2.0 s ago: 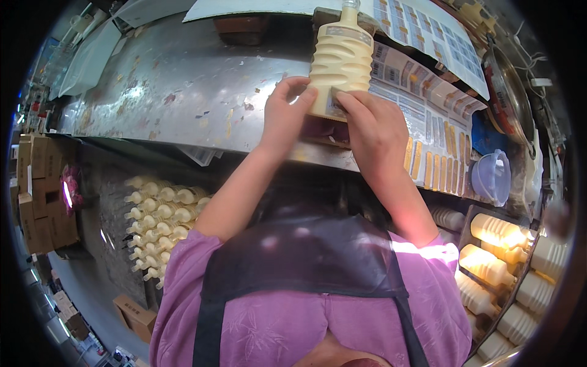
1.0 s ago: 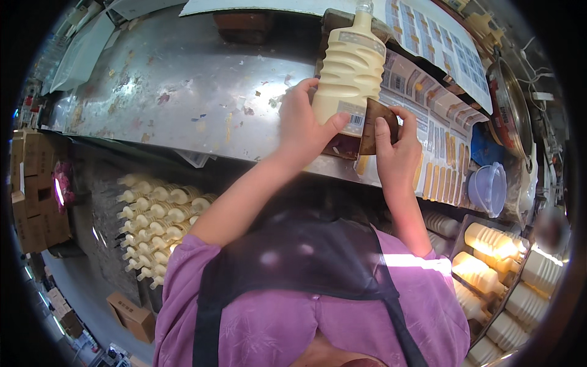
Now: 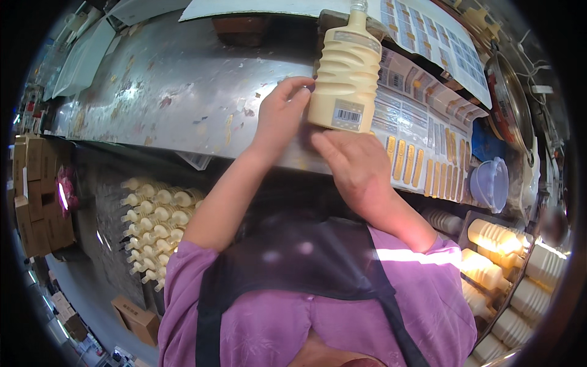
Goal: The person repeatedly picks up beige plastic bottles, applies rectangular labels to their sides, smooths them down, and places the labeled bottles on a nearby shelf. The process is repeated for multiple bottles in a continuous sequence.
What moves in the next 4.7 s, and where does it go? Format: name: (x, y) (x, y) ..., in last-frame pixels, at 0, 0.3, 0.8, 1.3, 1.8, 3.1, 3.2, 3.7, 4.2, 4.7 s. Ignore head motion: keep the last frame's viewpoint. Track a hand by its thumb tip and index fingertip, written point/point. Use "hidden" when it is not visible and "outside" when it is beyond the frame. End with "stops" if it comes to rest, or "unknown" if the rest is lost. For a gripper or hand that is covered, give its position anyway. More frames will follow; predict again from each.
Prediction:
beige ribbed bottle with barcode label: (347, 78) (348, 80) (341, 83) (333, 84) (321, 97) (209, 289) (209, 285) stops
flat brown scraper: (366, 102) (375, 92) (388, 75) (352, 54) (335, 64) (311, 4) (333, 4) (344, 12) outside outside
left hand: (306, 90)/(310, 81) (299, 57)/(304, 46) (359, 9)/(357, 1) outside (286, 26)/(273, 32) (206, 297)/(209, 299) (206, 292)/(209, 293) (209, 292)/(210, 291) (205, 293)/(209, 294) (185, 291)/(182, 289)
right hand: (334, 157)/(317, 139) (322, 140)/(310, 121) (386, 66)/(396, 57) (362, 65)/(364, 51) (342, 65)/(339, 45) outside outside outside outside unknown

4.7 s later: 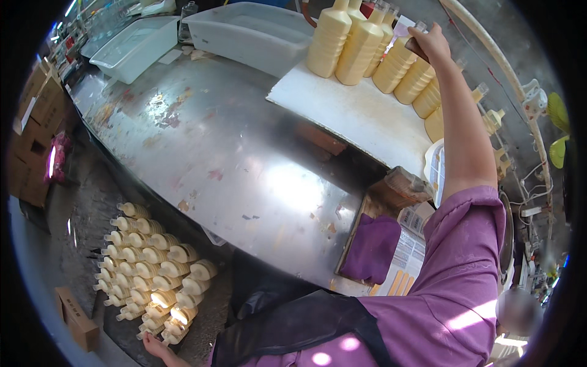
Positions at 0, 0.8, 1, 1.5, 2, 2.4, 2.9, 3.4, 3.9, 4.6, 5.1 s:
beige ribbed bottle: (395, 64) (411, 81) (429, 163) (389, 218) (391, 226) (397, 226) stops
flat brown scraper: (417, 48) (444, 88) (486, 161) (405, 254) (401, 274) (398, 290) (393, 309) (413, 267) (411, 243) (410, 244) (463, 313)
gold strip label: (375, 289) (375, 289) (375, 289) (375, 289) (375, 289) (378, 275) (396, 273) (417, 216) (408, 199) (407, 199) (473, 290)
left hand: (148, 333)/(146, 329) (210, 184)/(206, 160) (362, 204)/(367, 130) (393, 229)/(382, 187) (388, 239)/(378, 185) (382, 240)/(376, 194) (385, 283)/(393, 269) (409, 218)/(406, 210) (400, 195)/(396, 192) (393, 195)/(389, 193) (398, 209)/(385, 172)
right hand: (409, 27)/(436, 22) (441, 45)/(440, 49) (483, 106)/(471, 103) (406, 219)/(416, 196) (397, 290)/(401, 279) (360, 302)/(369, 287) (397, 278)/(392, 274) (420, 226)/(412, 219) (418, 202)/(411, 206) (416, 204)/(411, 207) (478, 295)/(477, 299)

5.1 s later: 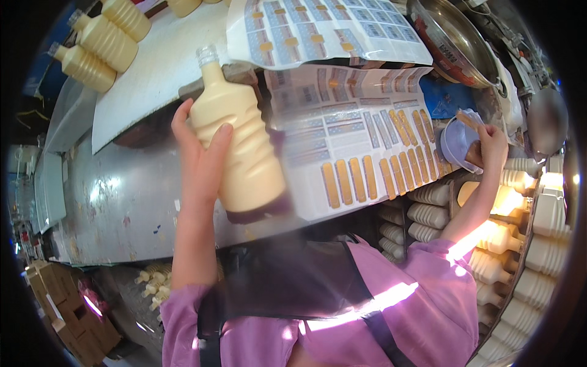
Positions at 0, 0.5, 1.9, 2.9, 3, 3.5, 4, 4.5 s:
flat brown scraper: (475, 154) (438, 157) (294, 133) (286, 139) stops
gold strip label: (469, 120) (421, 117) (226, 108) stops
left hand: (226, 126)/(193, 103) (213, 128)/(186, 107) (206, 109)/(200, 98) (214, 109)/(202, 100) stops
right hand: (479, 124)/(482, 128) (421, 110)/(427, 111) (251, 89)/(253, 88) (242, 95)/(244, 90) (242, 96)/(244, 91) (241, 98)/(244, 92) (246, 94)/(243, 91) (245, 91)/(244, 90)

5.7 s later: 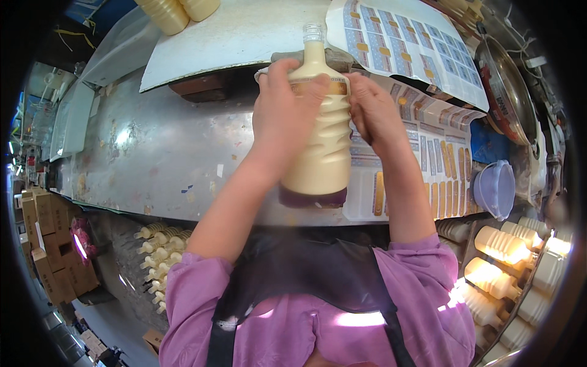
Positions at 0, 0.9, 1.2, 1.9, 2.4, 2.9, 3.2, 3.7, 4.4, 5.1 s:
flat brown scraper: (360, 124) (358, 128) (354, 133) (359, 130) (361, 123) (361, 125) (359, 127) (328, 87) hidden hidden
gold strip label: (321, 87) (315, 88) (313, 89) (317, 88) (318, 89) (320, 89) (319, 89) (307, 89) (323, 89) (324, 87)
left hand: (325, 83)/(291, 65) (329, 88)/(291, 67) (286, 77)/(298, 76) (288, 78)/(302, 80) (263, 76)/(299, 73) (300, 80)/(304, 79) (291, 78)/(303, 77) (292, 71)/(304, 79) (267, 75)/(303, 75) (254, 78)/(298, 77)
right hand: (353, 76)/(341, 79) (340, 79)/(331, 81) (337, 84)/(337, 79) (334, 83)/(339, 77) (341, 82)/(338, 79) (342, 83)/(339, 80) (339, 82)/(336, 78) (336, 78)/(343, 59) (301, 126)/(290, 109) (291, 110)/(279, 96)

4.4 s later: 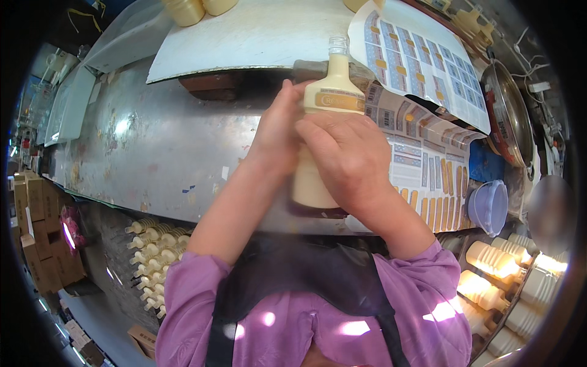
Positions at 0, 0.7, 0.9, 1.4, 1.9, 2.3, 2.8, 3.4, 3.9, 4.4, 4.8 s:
flat brown scraper: hidden hidden (344, 64) (366, 74) (323, 58) (376, 82) (357, 73) (377, 85) (373, 77) (435, 142) (439, 132)
gold strip label: (338, 101) (337, 99) (326, 98) (333, 100) (336, 101) (338, 102) (331, 100) (338, 103) stops
left hand: (285, 81)/(320, 84) (271, 83)/(313, 86) (295, 82)/(317, 84) (299, 84)/(319, 80) (292, 78)/(325, 80) (319, 89)/(326, 92) (298, 85)/(326, 90) (309, 88)/(328, 97) (297, 110)/(295, 94) (317, 156)/(285, 115) (314, 156)/(288, 118)
right hand: (321, 138)/(313, 121) (311, 121)/(302, 106) (341, 64)/(348, 38) (366, 72)/(375, 50) (329, 65)/(335, 39) (376, 81)/(388, 62) (358, 70)/(367, 47) (376, 85)/(388, 65) (374, 83)/(388, 61) (443, 115)/(443, 97) (442, 111)/(441, 96)

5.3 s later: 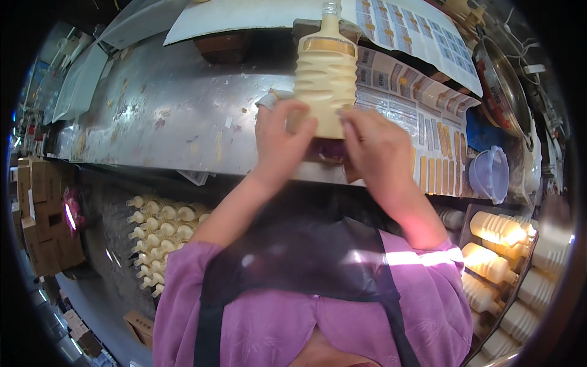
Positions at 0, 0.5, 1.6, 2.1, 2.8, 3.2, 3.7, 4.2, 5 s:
flat brown scraper: (352, 171) (359, 154) (355, 166) (353, 167) (354, 168) (354, 168) (355, 167) (352, 116) (364, 126)
rectangular label with gold crest: (386, 75) (326, 115) (326, 121) stops
left hand: (310, 121)/(302, 107) (317, 116)/(294, 95) (314, 111)/(296, 89) (308, 112)/(291, 89) (301, 116)/(294, 94) (304, 116)/(295, 94) (305, 114)/(296, 93) (316, 122)/(292, 92) (306, 117)/(299, 95)
right hand: (346, 125)/(346, 111) (348, 107)/(347, 103) (339, 118)/(341, 108) (341, 119)/(342, 106) (344, 118)/(343, 104) (343, 118)/(343, 103) (344, 118)/(343, 103) (355, 117)/(356, 100) (366, 125)/(375, 109)

